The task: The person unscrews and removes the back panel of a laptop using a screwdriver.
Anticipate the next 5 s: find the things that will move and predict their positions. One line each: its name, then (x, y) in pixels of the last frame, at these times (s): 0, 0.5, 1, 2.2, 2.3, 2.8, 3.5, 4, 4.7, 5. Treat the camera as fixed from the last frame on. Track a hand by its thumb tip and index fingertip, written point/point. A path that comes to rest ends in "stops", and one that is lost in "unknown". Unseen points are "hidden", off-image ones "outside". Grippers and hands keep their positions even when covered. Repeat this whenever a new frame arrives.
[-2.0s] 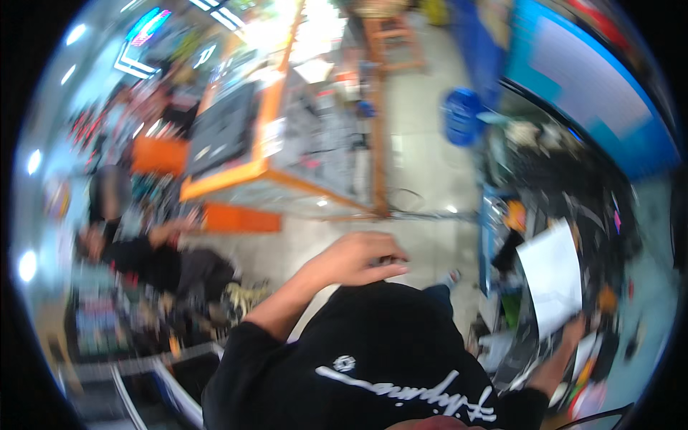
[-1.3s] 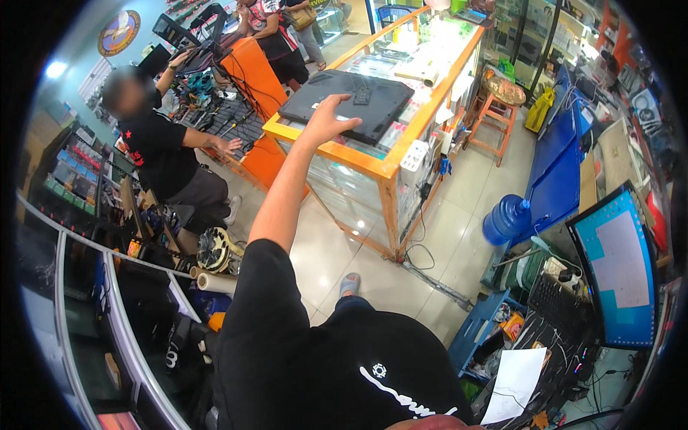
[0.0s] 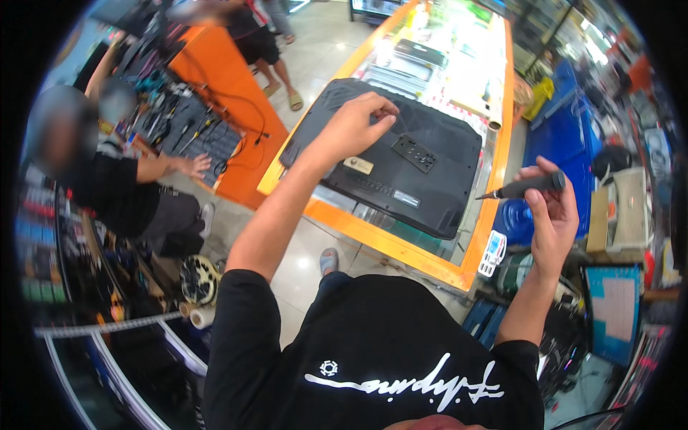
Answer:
black-handled screwdriver: (525, 187) (500, 199) (517, 186) (389, 91) (372, 76) (365, 50) (333, 50) (334, 62) stops
tiny black screw: hidden hidden hidden (339, 122) (338, 118) (319, 87) (325, 73) (335, 80) hidden hidden
left hand: (395, 124)/(394, 115) (408, 142)/(410, 137) (397, 134)/(397, 127) (326, 122)/(337, 122) (323, 116)/(336, 119) (313, 92)/(331, 90) (323, 128)/(332, 116) (358, 137)/(365, 125) (419, 153)/(418, 149) (417, 151)/(418, 147)
right hand: (530, 192)/(542, 162) (509, 198)/(537, 179) (525, 183)/(547, 166) (400, 84)/(450, 49) (383, 79)/(424, 24) (358, 57)/(382, 17) (337, 54)/(326, 23) (323, 61)/(329, 49) stops

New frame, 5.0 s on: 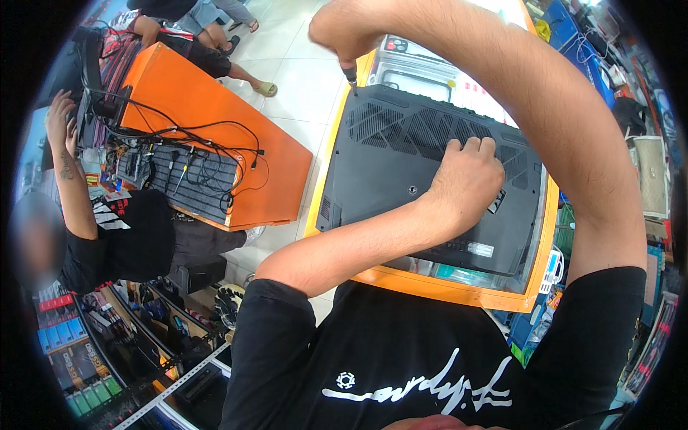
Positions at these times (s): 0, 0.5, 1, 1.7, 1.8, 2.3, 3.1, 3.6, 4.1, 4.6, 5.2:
black-handled screwdriver: (348, 69) (351, 70) (353, 68) (343, 35) (356, 41) (442, 63) (505, 81) (497, 83) (491, 92) (486, 101) (497, 84)
tiny black screw: hidden hidden hidden hidden hidden (351, 108) (476, 108) (466, 120) (454, 135) (442, 138) (476, 112)
left hand: (476, 179)/(477, 174) (402, 169)/(402, 153) (344, 146)/(347, 137) (294, 115)/(303, 113) (295, 113)/(306, 109) (333, 111)/(350, 108) (369, 111)/(373, 93) (370, 110)/(376, 97) (440, 158)/(440, 127) (441, 145)/(430, 136) (440, 151)/(413, 107)
right hand: (336, 64)/(336, 44) (345, 65)/(353, 44) (360, 77)/(362, 52) (371, 30)/(377, 10) (380, 30)/(380, 14) (472, 66)/(464, 35) (514, 85)/(510, 71) (506, 87)/(502, 76) (502, 97)/(489, 76) (505, 109)/(504, 93) (508, 85)/(509, 73)

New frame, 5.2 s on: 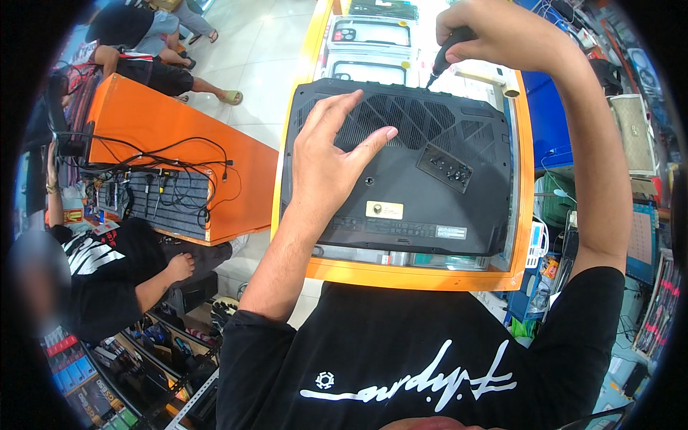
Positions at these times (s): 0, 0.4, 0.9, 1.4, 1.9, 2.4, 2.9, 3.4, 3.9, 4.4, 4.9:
black-handled screwdriver: (445, 56) (436, 57) (430, 64) (430, 58) (429, 58) (437, 59) (433, 56) (435, 58) (436, 59) (434, 66) (419, 38)
left hand: (392, 136)/(358, 96) (393, 138)/(361, 99) (421, 167)/(425, 151) (427, 164)/(428, 159) (386, 114)/(397, 97) (314, 108)/(316, 104) (322, 109)/(323, 102) (322, 107)/(322, 97) (319, 106)/(320, 99) (322, 109)/(322, 100) (311, 105)/(314, 101)
right hand: (457, 56)/(457, 43) (433, 58)/(433, 46) (435, 50)/(452, 40) (437, 54)/(444, 43) (427, 55)/(435, 46) (430, 55)/(442, 43) (432, 53)/(443, 40) (439, 59)/(454, 42) (436, 60)/(440, 39) (447, 63)/(453, 46) (450, 42)/(444, 26)

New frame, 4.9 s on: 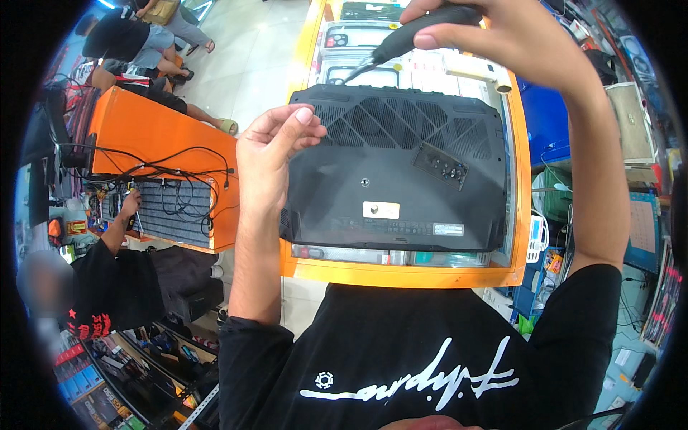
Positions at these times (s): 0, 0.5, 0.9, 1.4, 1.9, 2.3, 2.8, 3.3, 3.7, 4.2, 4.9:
black-handled screwdriver: (403, 40) (461, 118) (509, 150) (533, 94) (518, 90) (512, 95) (507, 95) (510, 96) (515, 92) (515, 88) (524, 87)
tiny black screw: hidden (346, 144) (399, 158) (506, 114) (502, 112) hidden hidden hidden hidden hidden hidden
left hand: (304, 111)/(308, 107) (330, 143)/(338, 140) (394, 162)/(393, 149) (377, 148)/(386, 134) (380, 151)/(393, 137) (408, 163)/(406, 149) (412, 154)/(411, 146) (406, 159)/(401, 154) (415, 150)/(417, 137) (401, 167)/(401, 152) (417, 156)/(414, 146)
right hand: (433, 41)/(427, 25) (481, 138)/(471, 99) (522, 171)/(521, 138) (537, 99)/(534, 84) (523, 96)/(515, 81) (511, 83)/(519, 75) (516, 89)/(523, 82) (517, 87)/(522, 80) (514, 87)/(516, 74) (512, 86)/(521, 79) (529, 85)/(536, 78)

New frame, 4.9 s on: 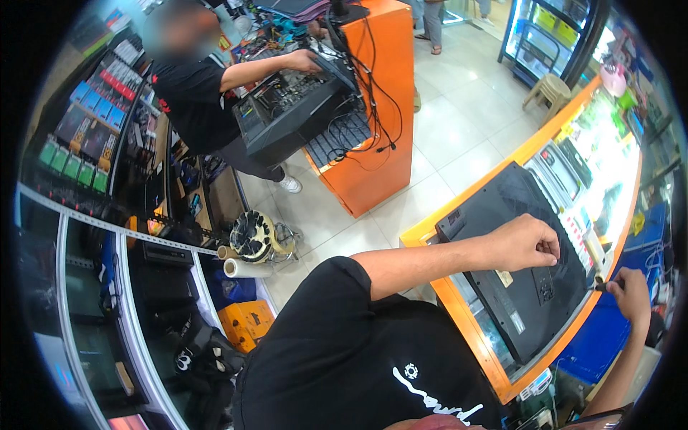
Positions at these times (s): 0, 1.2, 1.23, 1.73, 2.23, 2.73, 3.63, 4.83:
black-handled screwdriver: (609, 287) (606, 288) (606, 288) (619, 300) (599, 319) (593, 312) stops
tiny black screw: hidden (570, 254) (570, 255) (582, 275) (577, 314) hidden hidden hidden
left hand: (551, 263)/(551, 257) (564, 250)/(564, 251) (564, 251)/(564, 252) (528, 261)/(540, 238) (505, 253)/(513, 241) (509, 258)/(516, 246) (539, 287)/(536, 277) (506, 243)/(512, 237)
right hand: (612, 288)/(619, 287) (608, 309)/(618, 290) (608, 309)/(618, 290) (617, 315)/(627, 297) (601, 328)/(608, 314) (594, 320)/(598, 309) (592, 314)/(602, 310) (596, 307)/(604, 306)

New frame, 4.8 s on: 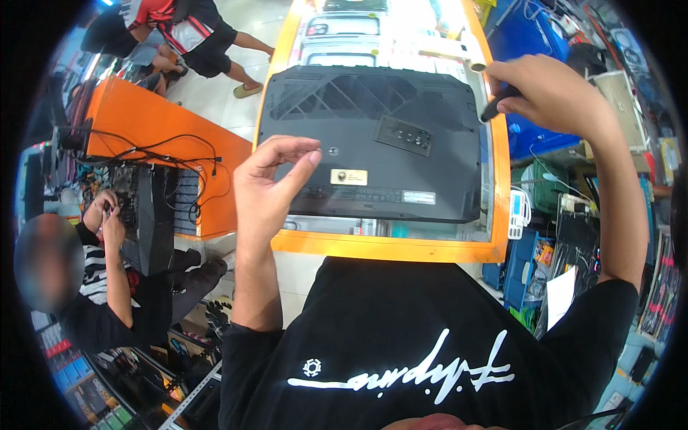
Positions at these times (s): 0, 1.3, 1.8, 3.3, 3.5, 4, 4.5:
black-handled screwdriver: (497, 105) (501, 110) (414, 136) (240, 118) (250, 118) stops
tiny black screw: hidden hidden (348, 164) (230, 138) (241, 135) stops
left hand: (314, 157)/(314, 146) (316, 151)/(315, 140) (333, 174)/(336, 164) (280, 169)/(281, 146) (280, 169)/(279, 142) unknown
right hand: (497, 97)/(506, 88) (509, 115)/(509, 100) (450, 145)/(434, 113) (250, 110)/(238, 104) (251, 101)/(256, 84) (252, 99)/(254, 82) (254, 106)/(265, 87)

